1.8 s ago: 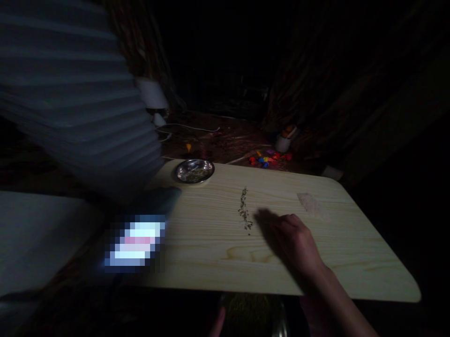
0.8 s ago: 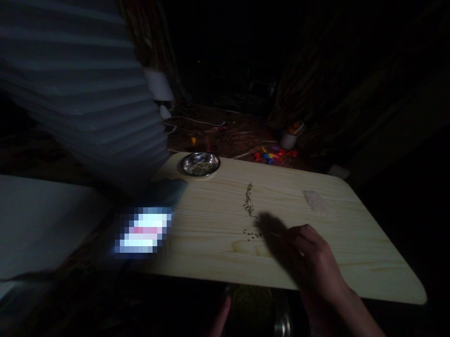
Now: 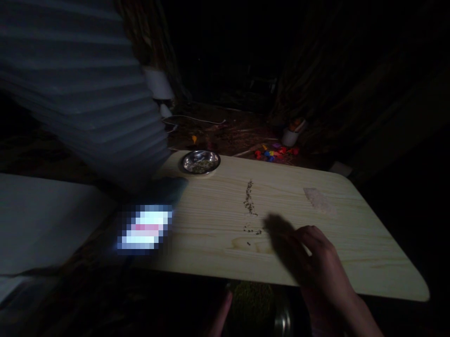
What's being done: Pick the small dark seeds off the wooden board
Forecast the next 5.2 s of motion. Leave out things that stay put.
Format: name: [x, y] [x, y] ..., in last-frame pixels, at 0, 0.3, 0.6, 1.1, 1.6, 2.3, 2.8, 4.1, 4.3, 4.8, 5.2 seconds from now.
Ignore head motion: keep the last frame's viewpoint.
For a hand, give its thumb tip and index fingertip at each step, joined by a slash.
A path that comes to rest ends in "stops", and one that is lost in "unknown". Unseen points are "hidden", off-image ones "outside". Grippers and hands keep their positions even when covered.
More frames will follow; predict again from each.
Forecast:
steel bowl of green beans: [258, 311] [256, 312] [257, 313] [257, 315] [257, 315] [255, 315] hidden [251, 316] [248, 316] [242, 318] [251, 318]
thin wooden toothpick: [283, 235] [276, 239] [277, 246] [276, 244] [273, 248] [270, 238] [267, 237] [262, 240] [258, 243] [261, 258] [288, 244]
left hand: [229, 288]/[233, 283] [224, 296]/[224, 288] [225, 294]/[227, 287] [223, 298]/[225, 289] [222, 299]/[225, 293] [223, 295]/[225, 290] unknown
right hand: [293, 243]/[288, 245] [286, 246]/[280, 247] [290, 254]/[282, 254] [292, 255]/[281, 253] [286, 256]/[279, 258] [281, 249]/[276, 250] [277, 246]/[274, 249] [271, 247]/[267, 250] [265, 248]/[261, 254] [270, 266]/[262, 266] [298, 267]/[293, 261]

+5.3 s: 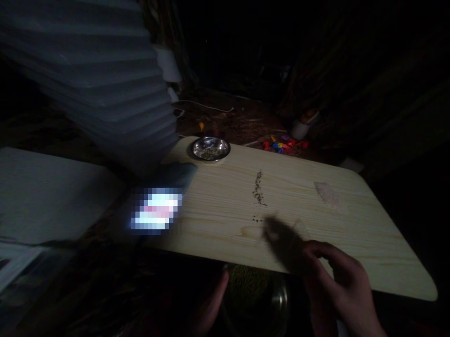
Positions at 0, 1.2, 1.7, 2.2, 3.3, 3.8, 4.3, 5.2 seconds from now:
thin wooden toothpick: [297, 231] [289, 240] hidden hidden [269, 219] [266, 230] [273, 233] [260, 233]
left hand: [221, 276]/[224, 268] [220, 269]/[224, 268] [223, 266]/[227, 264] unknown
right hand: [308, 256]/[304, 251] [301, 227]/[291, 222] [334, 204]/[325, 204] [338, 204]/[329, 200] [276, 225]/[267, 224] [279, 238]/[268, 236] [285, 241]/[276, 240] [271, 239]/[264, 240]

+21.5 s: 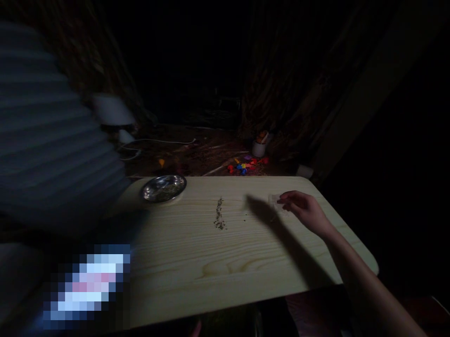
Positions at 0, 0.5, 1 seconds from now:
right hand: [286, 201]/[280, 199] [259, 212]/[254, 212] [260, 253]/[247, 247]

